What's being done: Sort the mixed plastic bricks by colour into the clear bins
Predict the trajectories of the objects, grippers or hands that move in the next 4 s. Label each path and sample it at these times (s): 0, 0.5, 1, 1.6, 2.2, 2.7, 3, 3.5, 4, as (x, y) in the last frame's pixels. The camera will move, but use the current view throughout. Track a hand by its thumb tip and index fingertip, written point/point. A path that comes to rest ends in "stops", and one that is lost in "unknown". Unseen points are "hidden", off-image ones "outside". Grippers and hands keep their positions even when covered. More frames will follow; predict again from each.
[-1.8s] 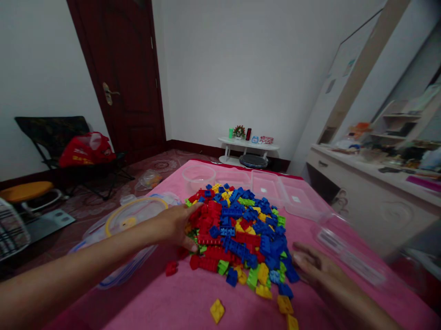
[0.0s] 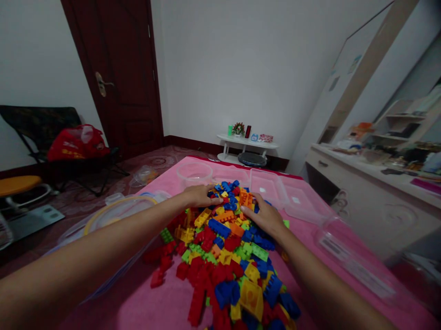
pile of mixed-colour plastic bricks: (226, 247) (223, 249) (227, 249) (229, 249) (228, 252) (233, 244) (234, 243) (221, 244) (227, 228)
left hand: (223, 201)/(217, 187) (213, 204)/(217, 195) (211, 212)/(203, 205) (221, 220)/(223, 200) (179, 290)/(206, 213) (205, 325)/(228, 240) (224, 270)/(240, 218) (213, 213)/(218, 200) (194, 301)/(217, 255)
right hand: (243, 207)/(249, 194) (249, 220)/(247, 196) (262, 216)/(261, 215) (245, 207)/(245, 203) (278, 302)/(270, 228) (256, 303)/(270, 243) (248, 244)/(262, 219) (234, 288)/(230, 233) (246, 298)/(228, 289)

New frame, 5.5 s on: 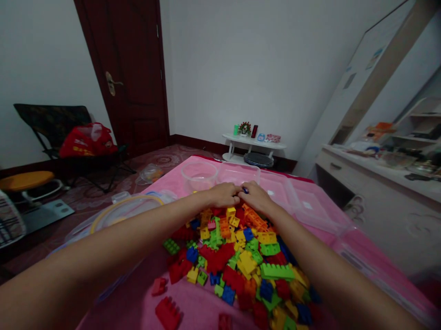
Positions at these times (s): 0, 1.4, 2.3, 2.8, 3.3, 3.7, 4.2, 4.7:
pile of mixed-colour plastic bricks: (240, 252) (241, 250) (215, 251) (237, 232) (220, 247) (243, 245) (240, 254) (239, 254)
left hand: (238, 200)/(242, 197) (212, 208)/(199, 205) (208, 181)/(210, 189) (175, 205)/(181, 203) (178, 202)/(184, 196) (213, 202)/(207, 189) (219, 221)/(218, 201) outside/(214, 255)
right hand: (240, 192)/(239, 191) (269, 218)/(268, 222) (204, 220)/(211, 206) (142, 272)/(157, 254) (199, 221)/(213, 224) (271, 204)/(274, 214) (267, 217)/(259, 206) unknown

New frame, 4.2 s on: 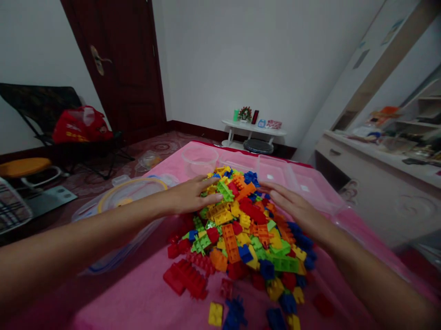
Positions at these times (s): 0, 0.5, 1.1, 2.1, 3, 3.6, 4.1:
pile of mixed-colour plastic bricks: (241, 229) (240, 230) (242, 218) (241, 205) (248, 221) stops
left hand: (221, 200)/(220, 183) (207, 302)/(216, 230) (241, 233)/(245, 188) (238, 245)/(246, 226) (239, 196)/(245, 183) (242, 196)/(247, 185) (249, 199)/(245, 184)

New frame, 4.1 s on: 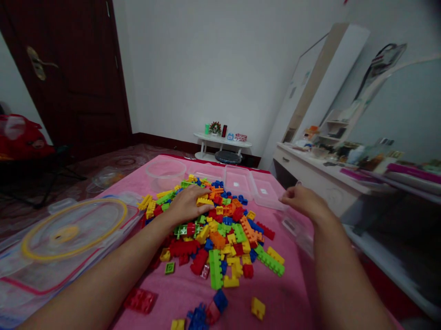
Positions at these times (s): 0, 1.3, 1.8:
left hand: (213, 206)/(210, 193) (211, 205)/(210, 194) (215, 207)/(226, 199)

